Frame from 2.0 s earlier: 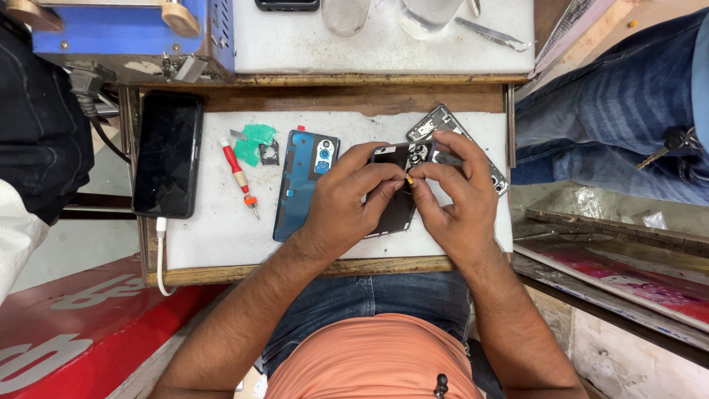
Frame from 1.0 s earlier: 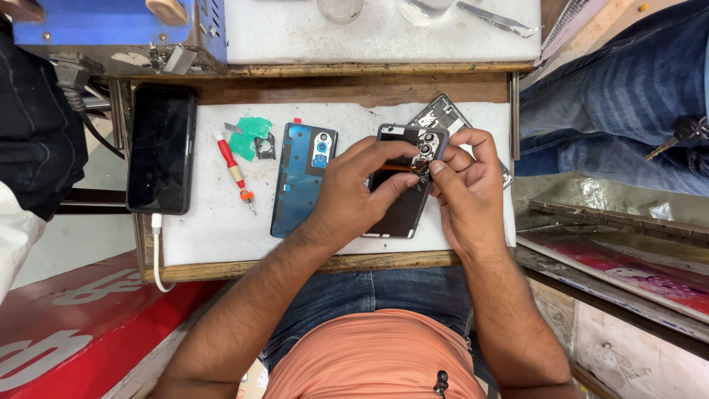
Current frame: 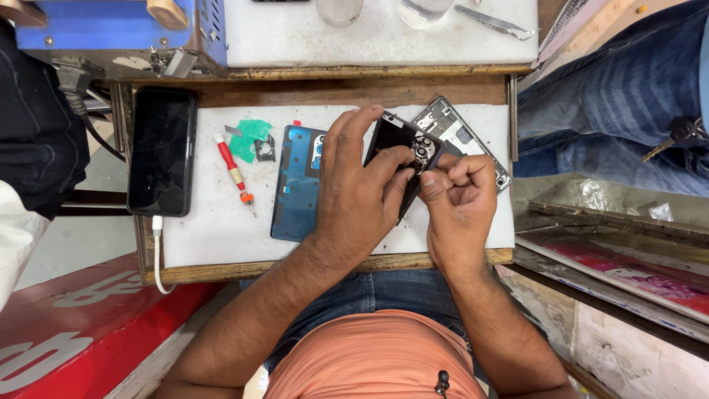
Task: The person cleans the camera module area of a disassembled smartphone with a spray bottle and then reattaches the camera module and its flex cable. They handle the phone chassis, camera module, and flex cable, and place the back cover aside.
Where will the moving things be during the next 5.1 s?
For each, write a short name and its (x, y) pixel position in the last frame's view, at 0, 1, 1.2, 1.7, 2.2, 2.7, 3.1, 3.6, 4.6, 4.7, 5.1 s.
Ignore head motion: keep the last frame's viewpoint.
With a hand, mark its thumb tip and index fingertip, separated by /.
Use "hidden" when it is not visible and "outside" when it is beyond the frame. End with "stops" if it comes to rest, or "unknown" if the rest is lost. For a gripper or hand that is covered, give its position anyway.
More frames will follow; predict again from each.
purple phone back cover with orange flex cable: (399, 164) (402, 170) (402, 171) (421, 196) (409, 195) (290, 184) (192, 168) (226, 168) (393, 195) stops
left hand: (407, 174)/(406, 155) (400, 174)/(400, 167) (403, 176)/(398, 159) (409, 198)/(405, 200) (413, 210)/(394, 161) (298, 181)/(276, 158) (206, 166)/(166, 143) (243, 166)/(214, 139) (399, 202)/(389, 180) stops
right hand: (429, 177)/(454, 174) (424, 179)/(450, 181) (427, 176)/(451, 177) (455, 202)/(482, 204) (439, 189)/(461, 190) (414, 201)/(409, 193) (386, 198)/(382, 186) (384, 189)/(381, 177) (421, 185)/(429, 176) stops

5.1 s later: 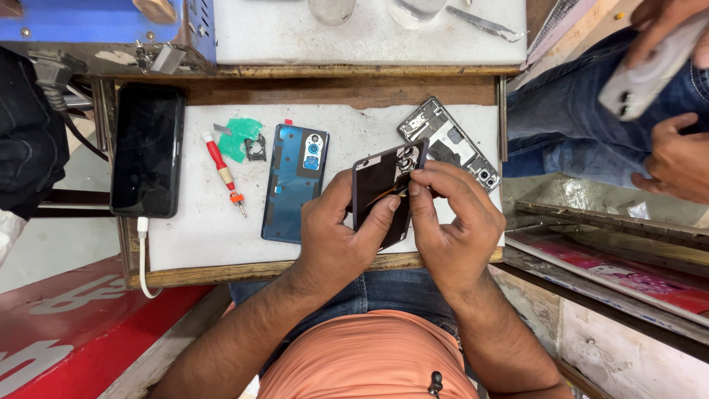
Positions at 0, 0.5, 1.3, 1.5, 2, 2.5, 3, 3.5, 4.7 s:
purple phone back cover with orange flex cable: (387, 193) (392, 198) (391, 195) (395, 197) (396, 200) (385, 187) (399, 183) (401, 186) (394, 176)
left hand: (392, 200)/(382, 177) (396, 208)/(387, 194) (393, 190)/(392, 171) (395, 192)/(394, 177) (395, 192)/(392, 179) (369, 161)/(364, 156) (389, 186)/(383, 175) (390, 198)/(383, 185) (384, 176)/(378, 162)
right hand: (413, 181)/(419, 172) (418, 185)/(420, 168) (406, 192)/(403, 177) (407, 190)/(404, 180) (408, 191)/(404, 183) (418, 177)/(425, 168) (413, 178)/(419, 173) (412, 182)/(417, 180) (416, 175)/(432, 155)

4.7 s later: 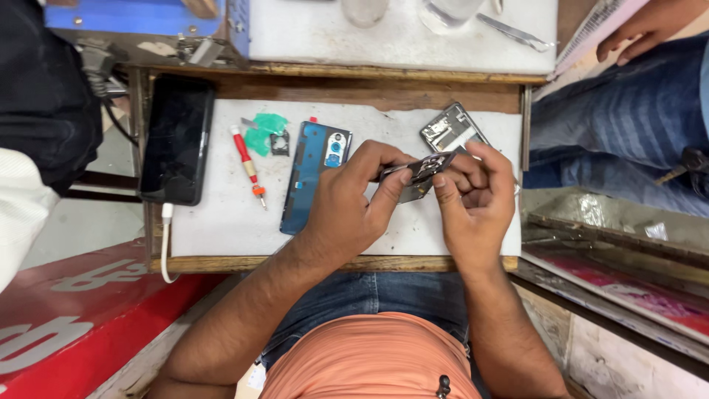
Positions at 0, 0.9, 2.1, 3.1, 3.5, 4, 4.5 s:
left hand: (406, 177)/(401, 162) (271, 114)/(267, 106) (405, 163)/(417, 142) (409, 158)/(416, 137) (415, 163)/(416, 155) (410, 162)/(417, 148) (409, 168)/(412, 154)
right hand: (437, 178)/(454, 160) (439, 166)/(439, 148) (418, 165)/(425, 146) stops

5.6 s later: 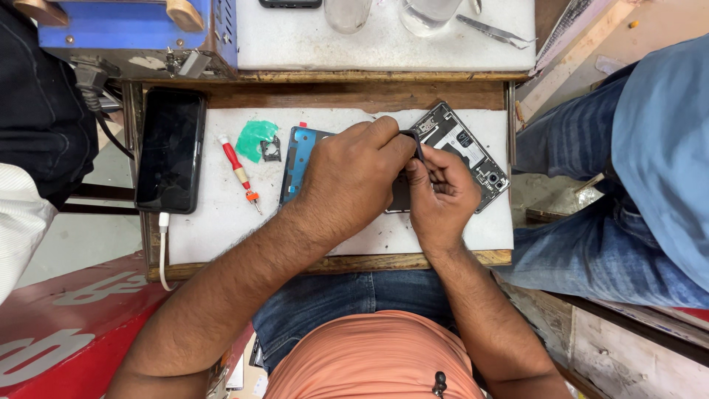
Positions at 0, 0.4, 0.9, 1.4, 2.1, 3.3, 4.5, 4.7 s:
purple phone back cover with orange flex cable: (402, 180) (404, 179) (406, 183) (413, 186) (404, 187) (408, 193) (411, 187) (400, 182)
left hand: (398, 168)/(405, 151) (394, 165)/(402, 148) (396, 169)/(401, 151) (405, 175)/(408, 153) (398, 172)/(403, 152) (401, 178)/(403, 163) (401, 179)/(408, 158) (359, 160)/(362, 152)
right hand: (411, 162)/(419, 147) (411, 167)/(420, 150) (413, 169)/(422, 154) (412, 169)/(423, 153) (410, 169)/(421, 152) (415, 174)/(432, 163) (422, 176)/(430, 175) (419, 181)/(429, 181)

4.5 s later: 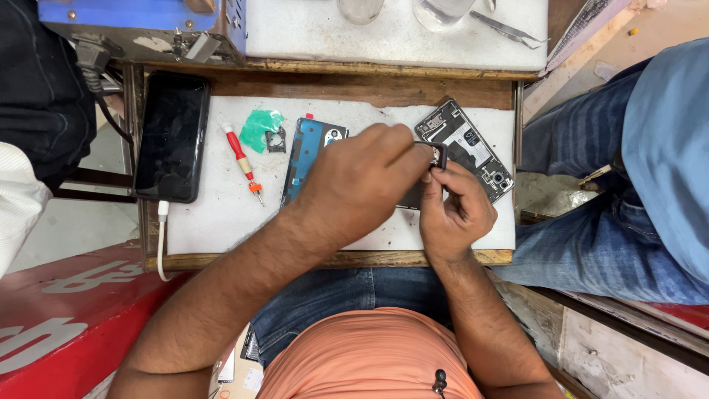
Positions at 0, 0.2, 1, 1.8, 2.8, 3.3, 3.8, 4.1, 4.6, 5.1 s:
purple phone back cover with orange flex cable: (419, 183) (409, 178) (416, 176) (422, 172) (435, 159) (434, 163) (423, 182) (422, 184) (424, 184) (434, 203)
small metal blade: hidden (390, 155) hidden (222, 174) stops
left hand: (413, 174)/(423, 153) (372, 153)/(377, 144) (220, 172)/(215, 154) (405, 177)/(404, 152) (426, 172)/(437, 154) (435, 175)/(441, 158) (423, 172)/(426, 161) (423, 174)/(425, 163) (420, 199)/(432, 180) (437, 225)/(445, 209)
right hand: (430, 172)/(439, 172) (428, 177)/(438, 178) (436, 181)/(445, 179) (438, 175)/(449, 171) (447, 177)/(456, 173) (447, 184)/(456, 179) (432, 185)/(463, 157) (431, 187)/(459, 158) (440, 200)/(465, 180) (451, 227)/(475, 220)

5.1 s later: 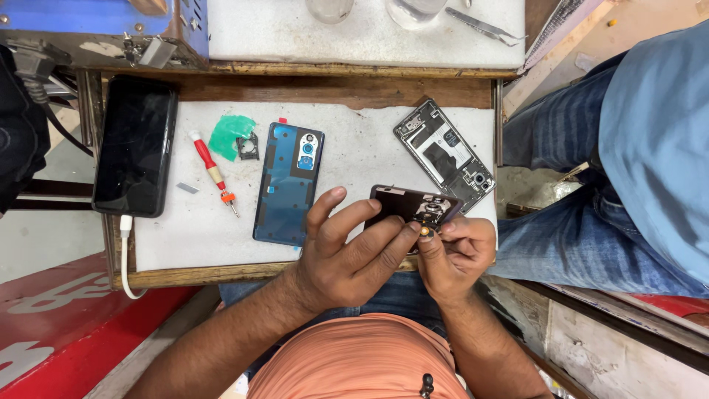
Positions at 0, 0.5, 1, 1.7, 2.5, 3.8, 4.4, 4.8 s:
purple phone back cover with orange flex cable: (408, 214) (401, 221) (400, 223) (399, 209) (396, 195) (330, 181) (358, 167) (384, 172)
left hand: (410, 238)/(417, 223) (395, 210)/(392, 189) (395, 206)/(393, 190) (389, 206)/(387, 192) (381, 208)/(378, 168) (284, 192)/(335, 135) (366, 212)/(333, 145) (381, 217)/(355, 164)
right hand: (427, 236)/(451, 228) (422, 227)/(441, 204) (426, 222)/(441, 196) (419, 218)/(438, 202) (416, 195)/(431, 176) (433, 206)/(432, 172) (413, 199)/(404, 172) (406, 182)/(408, 149)

